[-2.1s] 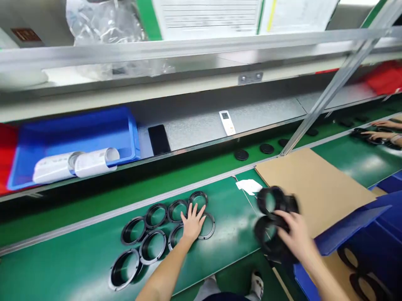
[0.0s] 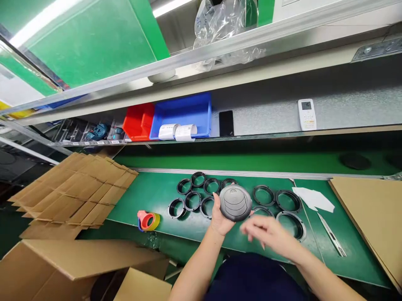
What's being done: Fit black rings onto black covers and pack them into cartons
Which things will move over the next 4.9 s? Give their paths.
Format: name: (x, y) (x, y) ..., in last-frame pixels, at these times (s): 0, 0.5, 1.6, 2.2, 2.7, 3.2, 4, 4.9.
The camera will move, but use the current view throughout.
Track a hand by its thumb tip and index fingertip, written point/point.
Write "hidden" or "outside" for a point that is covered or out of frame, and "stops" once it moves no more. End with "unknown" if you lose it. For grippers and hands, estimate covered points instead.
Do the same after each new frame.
round black vent cover: (236, 203) (237, 229) (288, 220) (291, 222) stops
round black vent cover: (355, 161) (355, 161) (355, 161) (355, 161) (347, 150) (302, 152) (257, 210) (285, 197)
left hand: (214, 193)/(235, 188) (213, 212)/(237, 206) (244, 222)/(250, 226) (238, 231)/(239, 231) unknown
right hand: (245, 227)/(240, 229) (243, 220)/(236, 220) (279, 226)/(290, 206) (280, 221)/(285, 203) (342, 153)/(342, 155) (300, 157)/(302, 161) (264, 202)/(252, 200) (271, 208)/(282, 186)

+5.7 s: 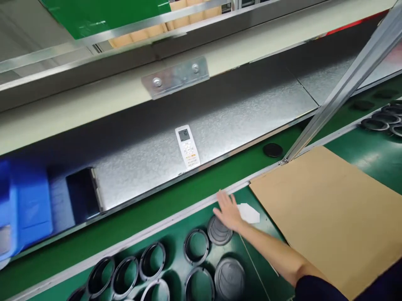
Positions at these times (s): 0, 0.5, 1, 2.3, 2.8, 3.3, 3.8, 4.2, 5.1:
round black vent cover: (273, 150) (241, 171) (198, 201) outside outside outside outside (193, 259) (192, 240)

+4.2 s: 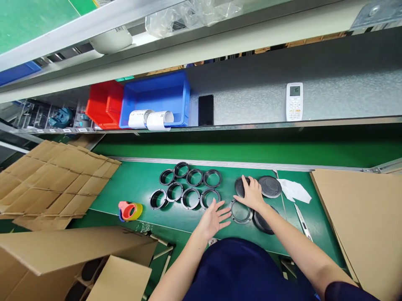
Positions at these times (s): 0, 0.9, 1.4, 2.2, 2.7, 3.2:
round black vent cover: (269, 186) (269, 186) (202, 227) outside (118, 260) (121, 255)
round black vent cover: (244, 186) (242, 179) (179, 242) outside outside outside
left hand: (214, 199)/(225, 203) (238, 197)/(233, 187) unknown
right hand: (234, 199)/(241, 178) (246, 183)/(248, 168) unknown

